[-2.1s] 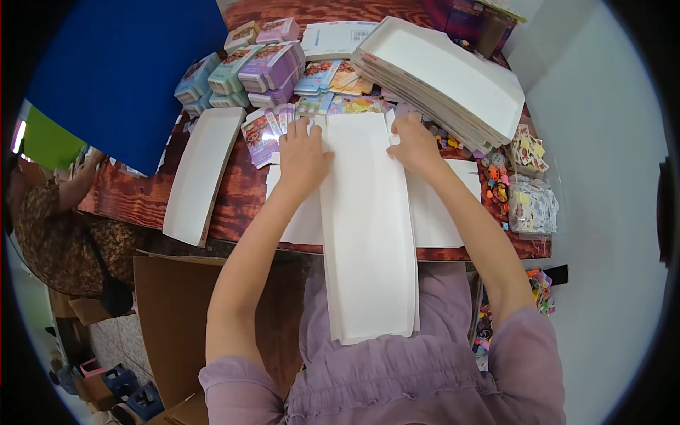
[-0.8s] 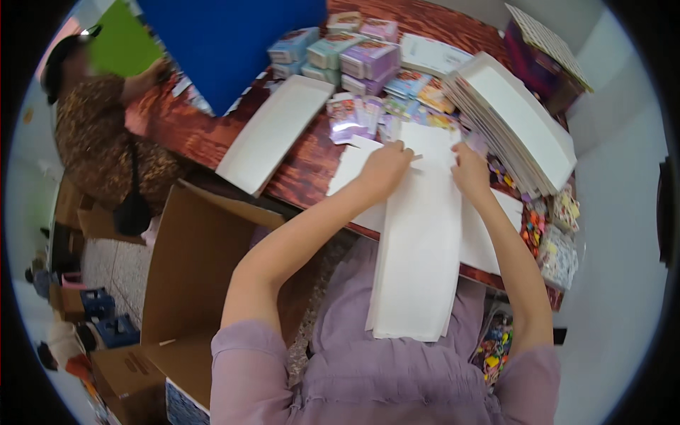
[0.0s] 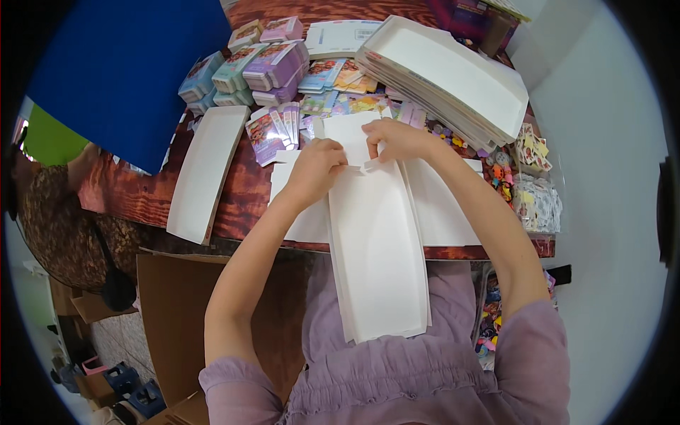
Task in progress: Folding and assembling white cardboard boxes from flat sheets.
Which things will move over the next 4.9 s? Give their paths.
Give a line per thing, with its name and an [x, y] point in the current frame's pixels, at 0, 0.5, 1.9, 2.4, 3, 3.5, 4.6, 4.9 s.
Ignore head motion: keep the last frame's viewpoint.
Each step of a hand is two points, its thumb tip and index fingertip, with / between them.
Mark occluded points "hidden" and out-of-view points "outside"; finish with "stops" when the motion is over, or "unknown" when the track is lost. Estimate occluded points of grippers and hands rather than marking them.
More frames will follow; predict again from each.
left hand: [339, 168]/[340, 166] [338, 172]/[339, 166] [343, 167]/[353, 153] [323, 165]/[320, 145] [334, 155]/[327, 165] [353, 172]/[341, 166] [337, 160]/[336, 161] [341, 161]/[341, 157]
right hand: [383, 158]/[376, 156] [384, 165]/[378, 161] [381, 158]/[376, 152] [381, 159]/[378, 156] [387, 161]/[374, 158] [374, 180]/[372, 169] [378, 159]/[372, 155] [399, 161]/[388, 152]

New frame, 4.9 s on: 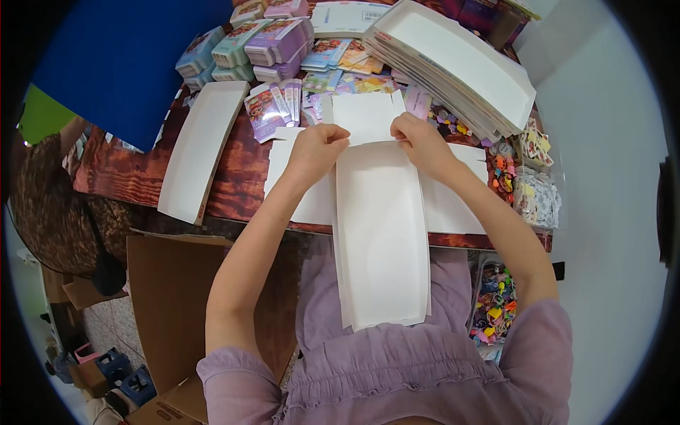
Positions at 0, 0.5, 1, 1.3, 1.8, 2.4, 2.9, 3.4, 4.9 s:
white cardboard tray box: [381, 234] [382, 233] [381, 236] [381, 234] [380, 230] [380, 232] [375, 202] [429, 98] [469, 60]
left hand: [344, 141]/[344, 137] [351, 142]/[348, 136] [354, 152]/[348, 144] [349, 147]/[349, 143] [351, 150]/[355, 146] [345, 154]/[353, 147] [318, 113]/[319, 108] [292, 40]/[291, 24] [320, 239]/[314, 215]
right hand: [404, 145]/[393, 135] [403, 153]/[391, 128] [393, 144]/[387, 138] [388, 143]/[381, 140] [387, 146]/[382, 145] [383, 149]/[380, 146] [402, 179]/[406, 135] [480, 92]/[481, 76] [531, 112]/[537, 109]

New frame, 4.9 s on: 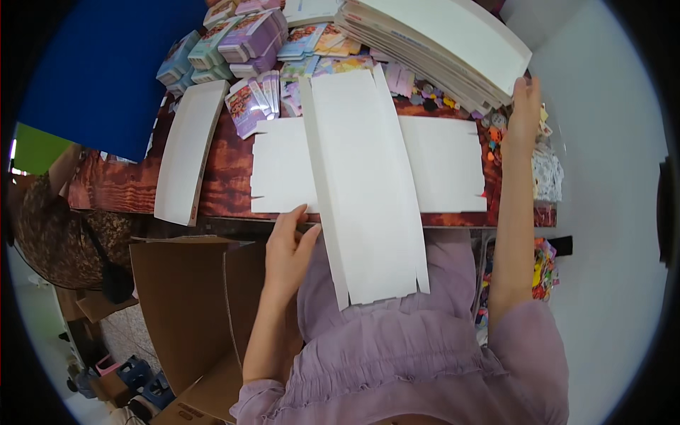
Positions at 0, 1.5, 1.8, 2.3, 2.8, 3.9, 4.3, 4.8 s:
white cardboard tray box: [446, 30] [497, 94] stops
white cardboard tray box: [364, 186] [375, 182] [376, 189] [371, 186] [365, 159] [357, 159] stops
left hand: [311, 230]/[303, 206] [348, 279]/[350, 267] [350, 300]/[345, 273] [337, 305]/[341, 263] [344, 253]/[344, 253] [352, 262]/[354, 255] [355, 259]/[355, 255] [351, 245]/[349, 236]
right hand: [520, 80]/[528, 77] [440, 273]/[435, 262] [434, 275]/[436, 270] [428, 256]/[425, 253] [408, 244]/[406, 237] [414, 248]/[405, 236] [403, 249]/[405, 245] [384, 230]/[387, 217]

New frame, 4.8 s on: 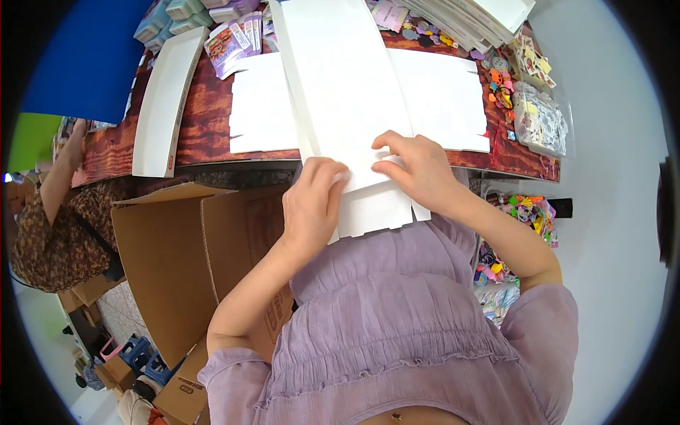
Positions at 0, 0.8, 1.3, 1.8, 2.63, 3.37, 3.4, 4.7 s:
white cardboard tray box: [342, 93] [337, 88] [331, 91] [299, 98] [324, 83] [352, 96] [350, 96] [336, 128]
left hand: [339, 183]/[337, 173] [337, 189]/[343, 186] [349, 190]/[345, 190] [306, 186]/[296, 169] [328, 171]/[334, 162] [349, 173]/[361, 174] [349, 174]/[360, 174] [279, 88]/[268, 81]
right hand: [376, 166]/[380, 153] [397, 173]/[393, 175] [399, 176]/[390, 179] [386, 193]/[382, 193] [364, 204]/[353, 201] [419, 193]/[406, 192] [418, 194]/[406, 193] [362, 47]/[365, 14]

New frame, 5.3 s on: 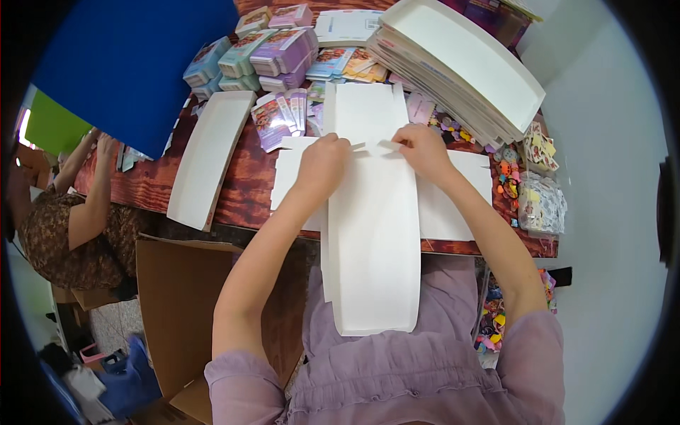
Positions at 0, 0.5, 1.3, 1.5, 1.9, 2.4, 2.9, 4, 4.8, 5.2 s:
left hand: [340, 152]/[343, 151] [341, 152]/[347, 149] [347, 149]/[349, 147] [357, 156]/[359, 155] [356, 157]/[333, 121] [335, 144]/[333, 132] [345, 143]/[334, 128] [344, 149]/[349, 141] [350, 157]/[348, 150] [355, 154]/[349, 151]
right hand: [402, 149]/[398, 143] [389, 147]/[388, 145] [390, 151]/[389, 150] [386, 152]/[387, 152] [386, 152]/[386, 151] [379, 151]/[375, 147] [387, 150]/[371, 122] [391, 146]/[384, 148] [385, 159]/[380, 151] [380, 158]/[381, 153]

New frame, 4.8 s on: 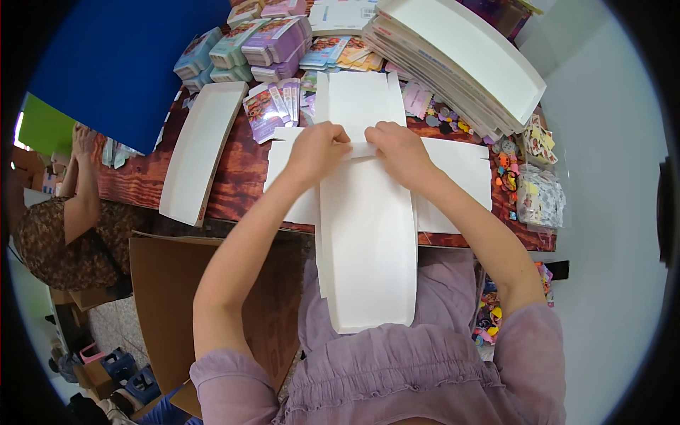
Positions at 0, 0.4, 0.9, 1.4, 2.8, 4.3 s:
white cardboard tray box: [368, 236] [368, 237] [369, 236] [369, 233] [369, 231] [461, 47]
left hand: [344, 149]/[342, 141] [350, 146]/[344, 143] [342, 146]/[340, 143] [338, 146]/[340, 141] [343, 149]/[346, 145] [310, 188]/[302, 167]
right hand: [380, 151]/[375, 142] [376, 150]/[377, 144] [383, 143]/[374, 140] [382, 143]/[376, 140] [379, 146]/[374, 141] [493, 36]/[481, 16]

